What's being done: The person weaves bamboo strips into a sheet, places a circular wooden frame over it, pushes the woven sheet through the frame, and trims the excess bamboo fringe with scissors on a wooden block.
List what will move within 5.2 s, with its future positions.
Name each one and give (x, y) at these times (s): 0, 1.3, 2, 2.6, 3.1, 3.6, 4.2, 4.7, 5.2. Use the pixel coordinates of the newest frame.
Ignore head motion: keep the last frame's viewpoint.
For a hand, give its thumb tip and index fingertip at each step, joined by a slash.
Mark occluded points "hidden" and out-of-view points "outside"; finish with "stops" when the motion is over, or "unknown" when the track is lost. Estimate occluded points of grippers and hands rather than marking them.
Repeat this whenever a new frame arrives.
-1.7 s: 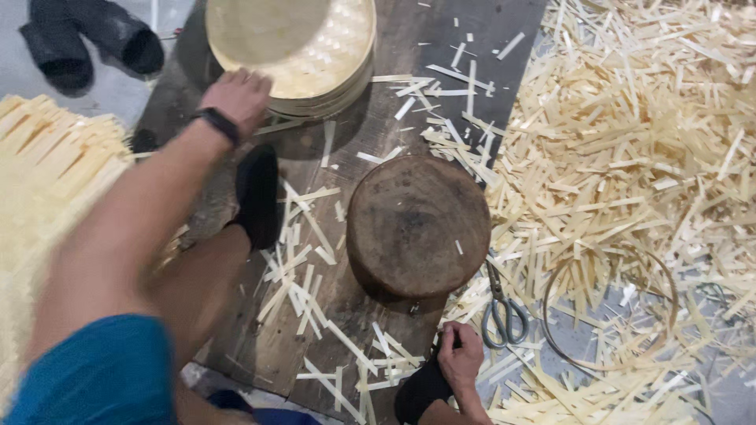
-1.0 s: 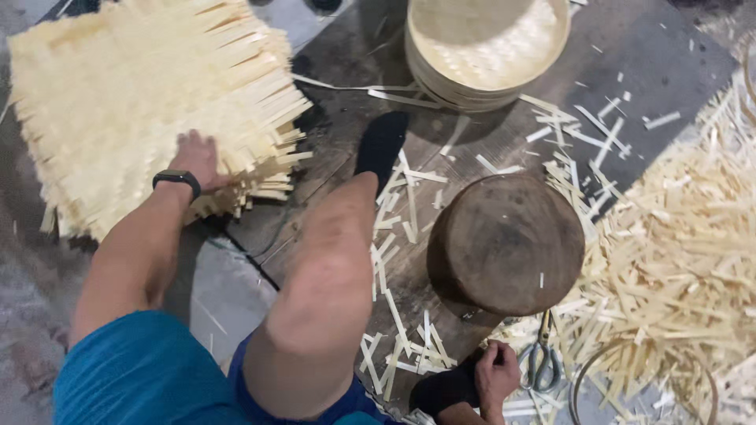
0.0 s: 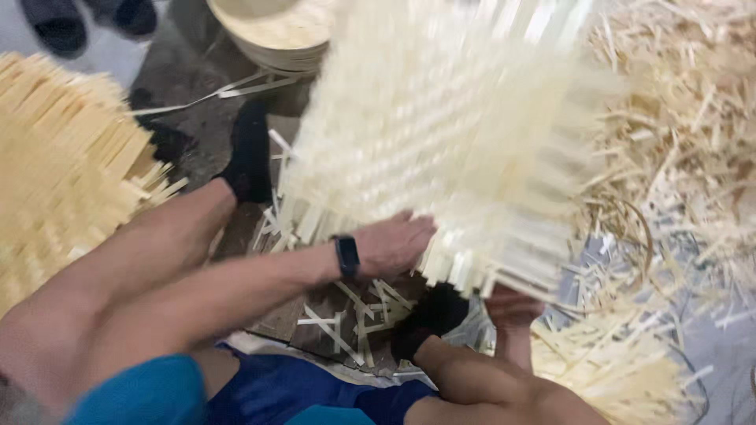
woven bamboo sheet: (443, 136) (422, 168) (413, 163) (428, 161) (431, 179) stops
thin bamboo hoop: (597, 254) (597, 254) (597, 254) (622, 248) (565, 145) (560, 145) (494, 190) (500, 208) (464, 158)
left hand: (412, 246)/(428, 226) (380, 201)/(345, 156) (382, 241)/(411, 200) (393, 241)/(418, 200) (430, 91)/(447, 118) (395, 103)/(410, 112) (391, 85)/(384, 109) (429, 92)/(427, 117) (368, 81)/(357, 102)
right hand: (514, 266)/(505, 264) (453, 221)/(486, 206) (449, 216)/(483, 201) (556, 281)/(557, 279) (629, 308)/(627, 298) (650, 176)/(646, 152) (580, 191)/(574, 172) (611, 199)/(597, 180) (748, 342)/(724, 337)

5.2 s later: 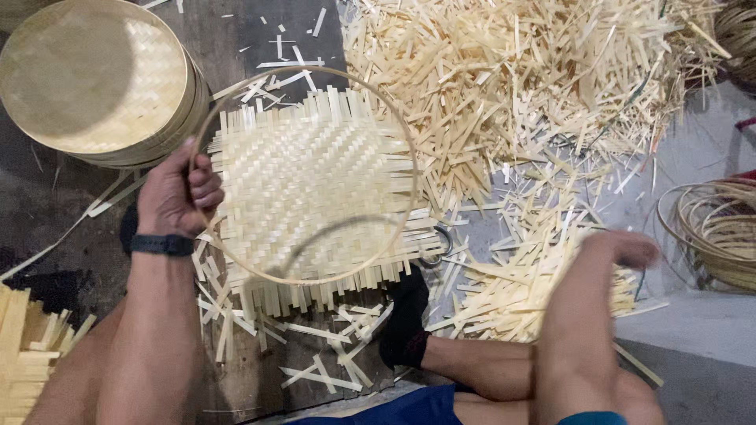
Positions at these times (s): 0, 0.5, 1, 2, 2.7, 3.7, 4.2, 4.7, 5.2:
woven bamboo sheet: (317, 195) (317, 195) (317, 195) (317, 195) (317, 195) (335, 200) (333, 204) (334, 214) (334, 220)
thin bamboo hoop: (304, 175) (342, 164) (312, 174) (309, 192) (326, 204) (325, 216) (327, 221) (333, 224) (333, 229)
left hand: (202, 139)/(201, 163) (228, 152)/(255, 167) (210, 178)/(219, 194) (244, 214)/(236, 207) (259, 224)/(254, 222) (292, 173)/(290, 153) (311, 152)/(313, 145) (320, 152)/(323, 149) (320, 154)/(320, 148)
right hand: (624, 202)/(610, 206) (445, 154)/(433, 143) (416, 169)/(413, 156) (383, 180)/(384, 173) (397, 189)/(398, 186) (304, 302)/(294, 262) (305, 298)/(299, 266) (576, 200)/(593, 197) (475, 175)/(471, 159)

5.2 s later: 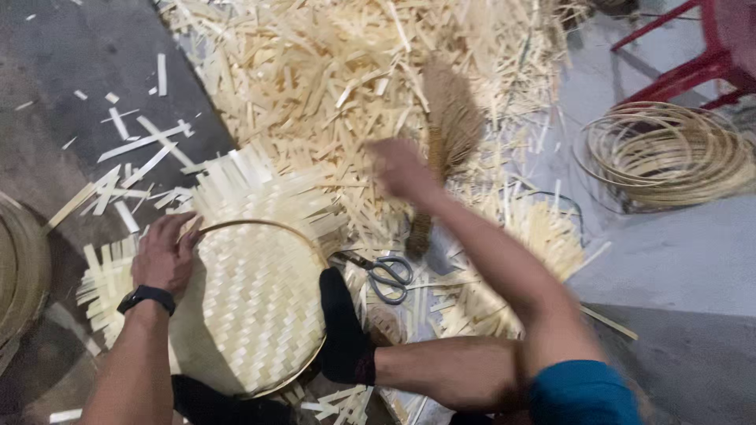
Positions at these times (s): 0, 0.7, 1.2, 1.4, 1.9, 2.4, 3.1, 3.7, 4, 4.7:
woven bamboo sheet: (246, 295) (249, 313) (254, 316) (257, 319) (250, 321) (246, 314) (239, 289) (233, 305) (164, 262) (219, 319)
thin bamboo hoop: (248, 307) (247, 316) (253, 319) (256, 321) (249, 322) (247, 316) (242, 292) (235, 307) (187, 287) hidden
left hand: (192, 231)/(190, 219) (200, 234)/(197, 256) (205, 241)/(184, 268) (207, 243)/(196, 274) (149, 283)/(157, 298) (140, 313)/(164, 333) (109, 375)/(123, 376) (121, 346)/(146, 341) outside/(38, 385) (248, 327)/(174, 347)
right hand: (375, 173)/(365, 156) (242, 218)/(246, 207) (278, 228)/(298, 238) (256, 231)/(275, 237) (249, 231)/(258, 238) (245, 223)/(261, 230) (422, 217)/(442, 211) (298, 266)/(313, 263) (325, 227)/(306, 221) (305, 217)/(301, 209)

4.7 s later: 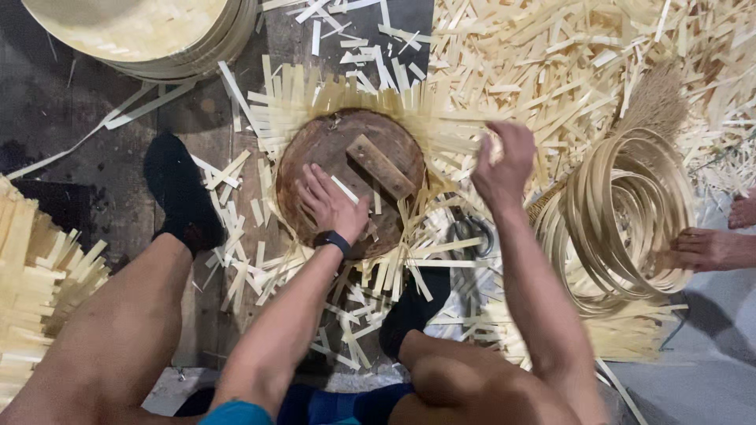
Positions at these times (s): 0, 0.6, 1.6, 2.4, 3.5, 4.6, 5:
woven bamboo sheet: (348, 171) (343, 171) (350, 170) (358, 172) (351, 165) (368, 161) (368, 161)
round wooden block: (351, 183) (347, 179) (350, 175) (355, 170) (350, 163) (364, 165) (364, 165)
bunch of long bamboo strips: hidden hidden hidden (452, 233) (505, 200) (590, 203) (570, 187)
left hand: (362, 193)/(308, 165) (360, 200)/(306, 163) (370, 238)/(351, 183) (376, 226)/(363, 180) (366, 221)/(357, 175) (308, 235)/(291, 241) (301, 247)/(296, 241)
right hand: (485, 141)/(485, 133) (583, 91)/(581, 82) (418, 245)/(426, 244) (460, 246)/(464, 242) (569, 230)/(570, 217) (538, 228)/(534, 224) (511, 229)/(507, 226)

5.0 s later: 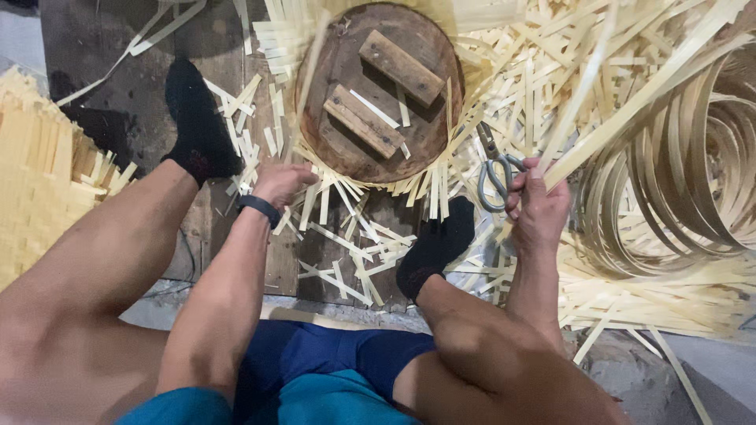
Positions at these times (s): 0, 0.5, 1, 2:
metal scissors: (496, 172) (496, 172) (496, 172) (491, 197)
bunch of long bamboo strips: (620, 112) (573, 114) outside hidden
single bamboo strip: (305, 94) (445, 80) hidden hidden
left hand: (314, 178)/(310, 173) (447, 160)/(450, 133) (475, 191)/(463, 136) (378, 117)/(327, 64)
right hand: (535, 167)/(532, 163) (533, 197)/(501, 160) outside (495, 218)/(499, 207)

